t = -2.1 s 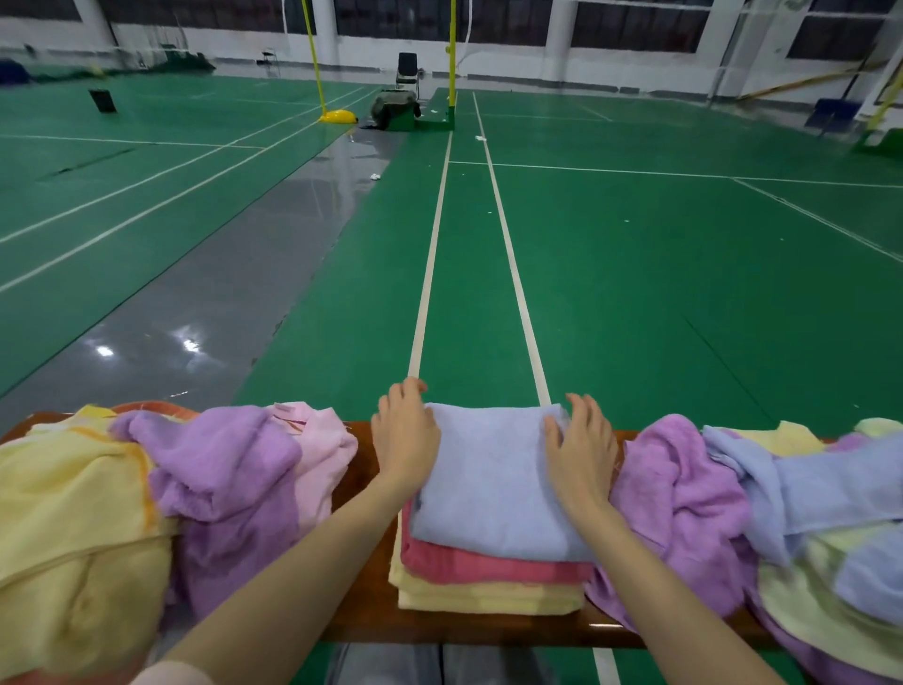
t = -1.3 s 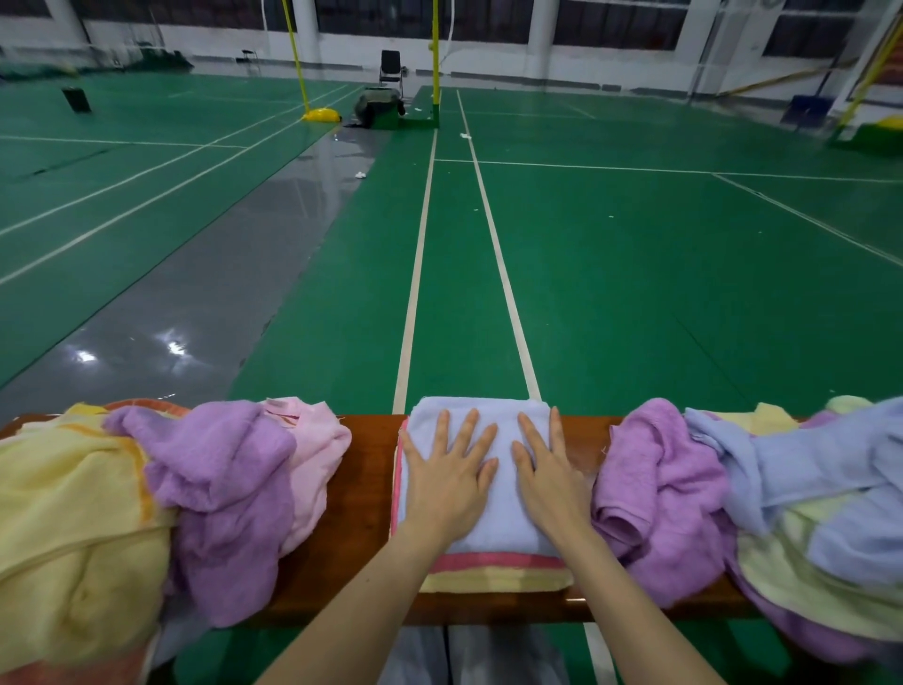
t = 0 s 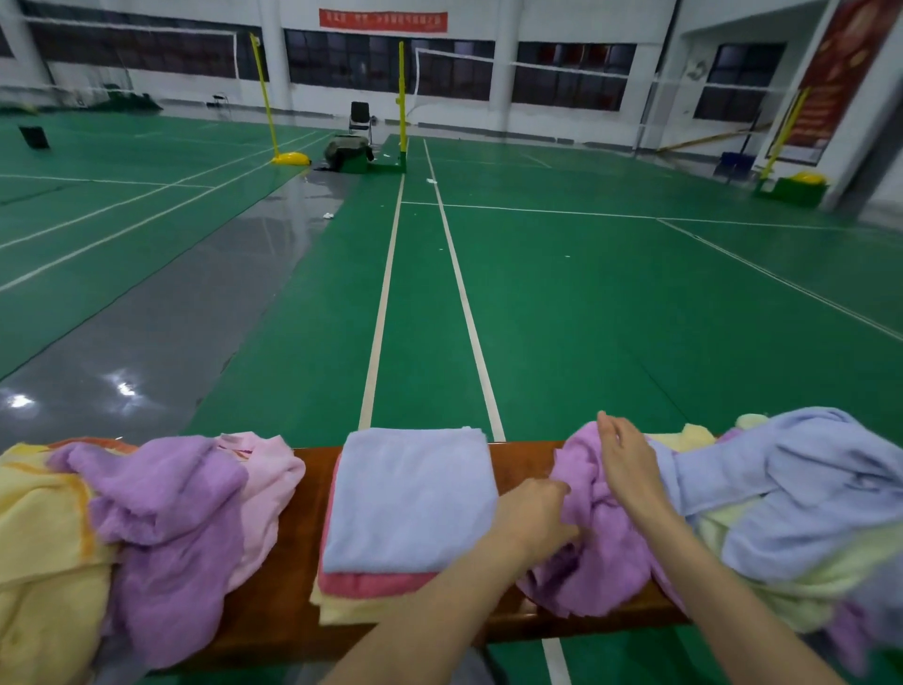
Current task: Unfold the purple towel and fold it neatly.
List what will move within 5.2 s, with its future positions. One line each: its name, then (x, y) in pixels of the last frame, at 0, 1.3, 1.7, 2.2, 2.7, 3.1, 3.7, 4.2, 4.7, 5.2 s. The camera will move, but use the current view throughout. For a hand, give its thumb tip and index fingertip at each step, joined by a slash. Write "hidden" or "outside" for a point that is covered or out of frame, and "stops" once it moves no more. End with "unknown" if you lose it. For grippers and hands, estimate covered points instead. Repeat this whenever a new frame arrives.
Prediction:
purple towel: (595, 523) (435, 453) (415, 491) (429, 478) (425, 476) (431, 472) (430, 474) (427, 466) stops
left hand: (578, 520)/(560, 496) (339, 376)/(350, 365) (371, 468)/(385, 459) (464, 555)/(481, 516) (462, 533)/(468, 520) (446, 563)/(445, 527) (454, 562)/(447, 556) (447, 552)/(446, 538) (439, 533)/(437, 521) (438, 529)/(421, 527)
right hand: (601, 418)/(593, 425) (491, 381)/(492, 376) (435, 484)/(454, 430) (493, 440)/(502, 463) (481, 453)/(482, 436) (458, 533)/(453, 518) (472, 578)/(451, 524) (451, 506)/(448, 508) (445, 515)/(436, 526) (432, 551)/(445, 555)

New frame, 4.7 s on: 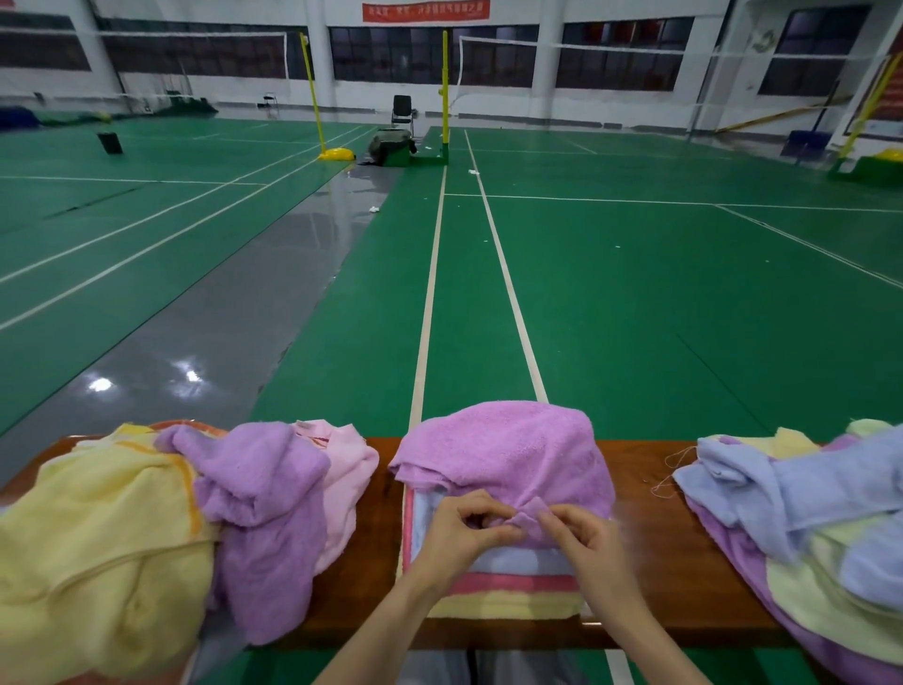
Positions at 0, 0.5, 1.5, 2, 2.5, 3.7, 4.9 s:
purple towel: (505, 460) (509, 462) (590, 387) (628, 316) (554, 226) (575, 367) (542, 262)
left hand: (523, 531)/(522, 519) (522, 527)/(505, 524) (426, 370)/(424, 362) (425, 243)/(428, 233) (377, 25)/(384, 23) (559, 200)/(572, 136) (486, 98)/(491, 95)
right hand: (531, 513)/(521, 524) (516, 550)/(530, 554) (686, 239)/(676, 266) (799, 139)/(779, 174) (798, 101)/(772, 107) (600, 182)/(583, 188) (637, 96)/(615, 96)

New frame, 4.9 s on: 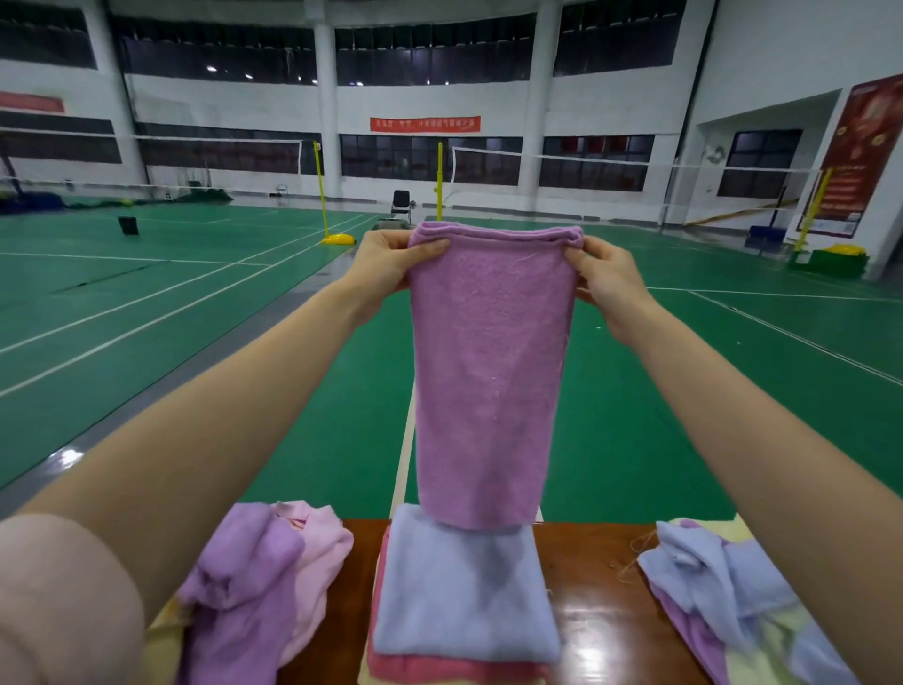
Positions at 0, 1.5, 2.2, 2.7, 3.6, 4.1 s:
purple towel: (490, 367) (486, 596) (469, 557) (457, 595) stops
left hand: (447, 244)/(450, 242) (445, 538)/(446, 557) (416, 483)/(413, 501) (443, 489)/(449, 456) (462, 552)/(459, 512) (466, 563)/(461, 513)
right hand: (562, 243)/(548, 240) (564, 549)/(546, 547) (513, 486)/(514, 502) (488, 493)/(496, 462) (481, 542)/(486, 507) (483, 542)/(489, 507)

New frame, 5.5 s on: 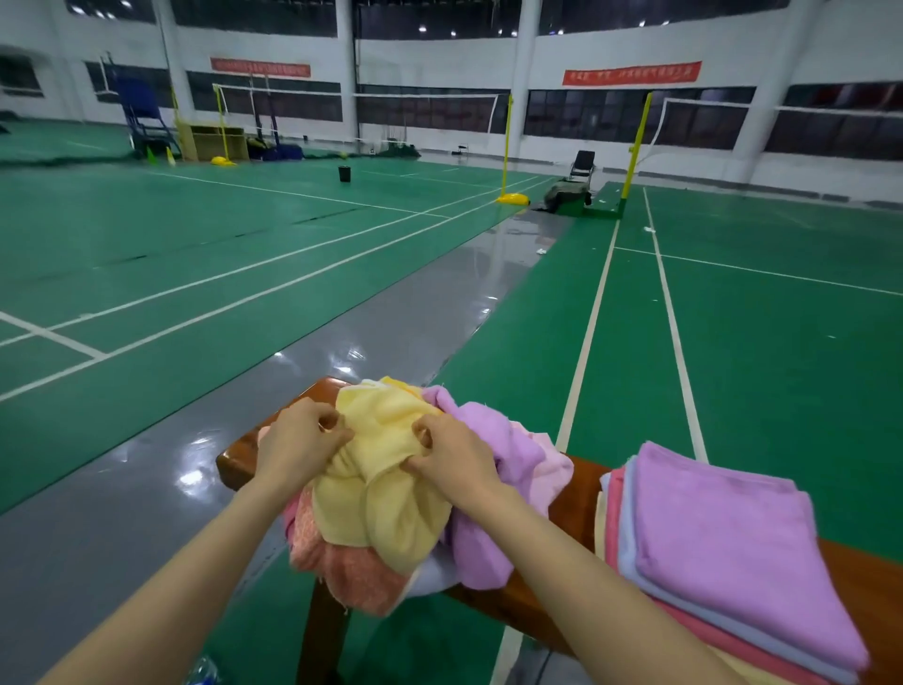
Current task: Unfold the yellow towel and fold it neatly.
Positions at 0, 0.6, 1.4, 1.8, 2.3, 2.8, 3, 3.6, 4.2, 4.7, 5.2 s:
yellow towel with orange trim: (378, 466) (421, 323) (767, 457) (759, 518) (765, 519) (764, 514) (738, 513) (708, 506) (725, 517) (779, 485) (753, 365)
left hand: (355, 427)/(343, 432) (397, 210)/(390, 219) (704, 377)/(697, 377) (857, 501)/(785, 483) (799, 500)/(788, 463) (789, 510)/(747, 518) (770, 549)/(750, 563) (822, 594)/(788, 543) (804, 616)/(750, 541) (695, 389)/(715, 385) (721, 173)/(738, 169)
right hand: (407, 453)/(413, 442) (519, 235)/(508, 231) (890, 348)/(873, 362) (790, 453)/(786, 459) (809, 461)/(815, 457) (818, 458)/(825, 484) (796, 481)/(798, 498) (781, 587)/(776, 578) (876, 659)/(886, 640) outside outside

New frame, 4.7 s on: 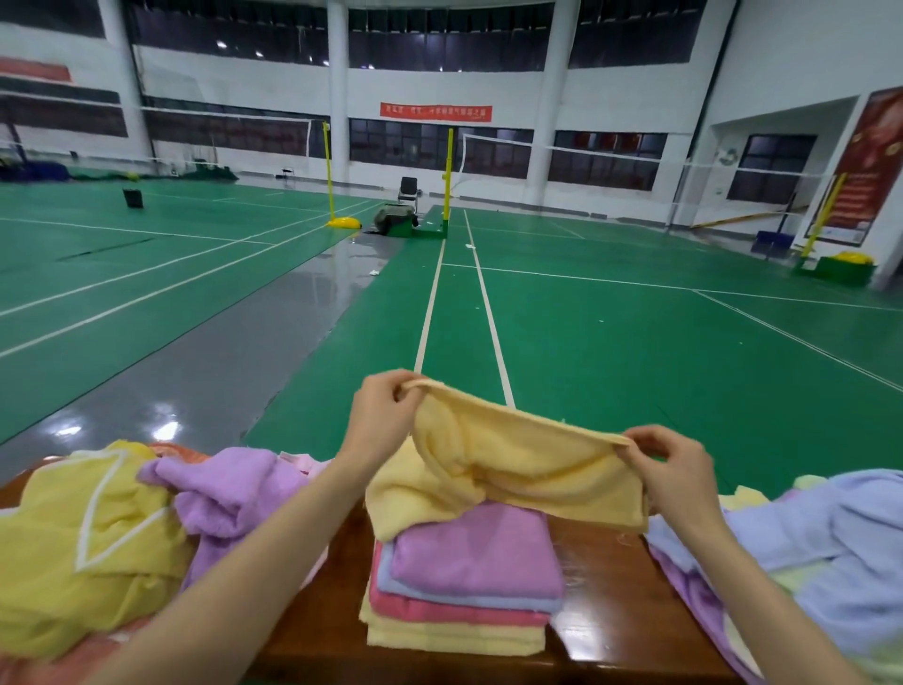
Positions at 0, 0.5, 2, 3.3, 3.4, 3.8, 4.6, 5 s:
yellow towel with orange trim: (494, 459) (464, 361) (475, 469) (487, 440) (493, 424) (501, 358) (509, 346) (488, 511)
left hand: (414, 390)/(432, 384) (396, 197)/(408, 193) (311, 424)/(340, 416) (489, 440)/(458, 390) (485, 479)/(461, 429) (443, 280)/(446, 279) (442, 275)/(455, 270) (437, 543)/(435, 543)
right hand: (619, 450)/(617, 445) (573, 313)/(579, 336) (638, 441)/(616, 441) (487, 376)/(481, 369) (496, 355)/(491, 349) (554, 272)/(558, 268) (597, 287)/(595, 288) (633, 573)/(611, 549)

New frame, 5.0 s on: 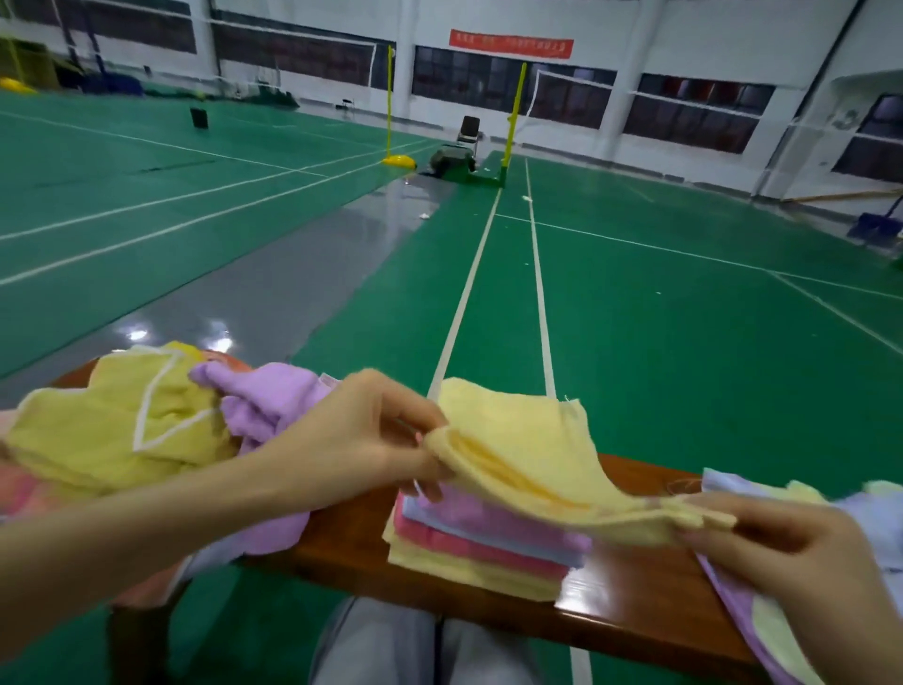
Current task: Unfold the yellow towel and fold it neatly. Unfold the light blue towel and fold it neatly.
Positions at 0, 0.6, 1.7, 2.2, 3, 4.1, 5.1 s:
light blue towel: (480, 537) (480, 537) (480, 537) (480, 537) (469, 549) (422, 538) (395, 519)
purple towel: (487, 518) (487, 518) (487, 518) (487, 518) (469, 540) (423, 528) (401, 510)
yellow towel with orange trim: (529, 459) (513, 478) (503, 457) (503, 457) (485, 464) (439, 445) (435, 441)
stack of folded red and yellow towels: (473, 561) (473, 561) (473, 561) (473, 561) (461, 563) (415, 552) (384, 537)
left hand: (474, 481)/(472, 480) (444, 443)/(447, 455) (502, 420)/(506, 388) (514, 443)/(503, 405) (483, 443)/(483, 403) (434, 429)/(439, 395) (651, 490)/(650, 487)
right hand: (707, 549)/(670, 519) (599, 496)/(608, 483) (519, 422)/(528, 397) (519, 445)/(544, 412) (497, 455)/(531, 416) (454, 439)/(491, 405) (686, 473)/(706, 469)

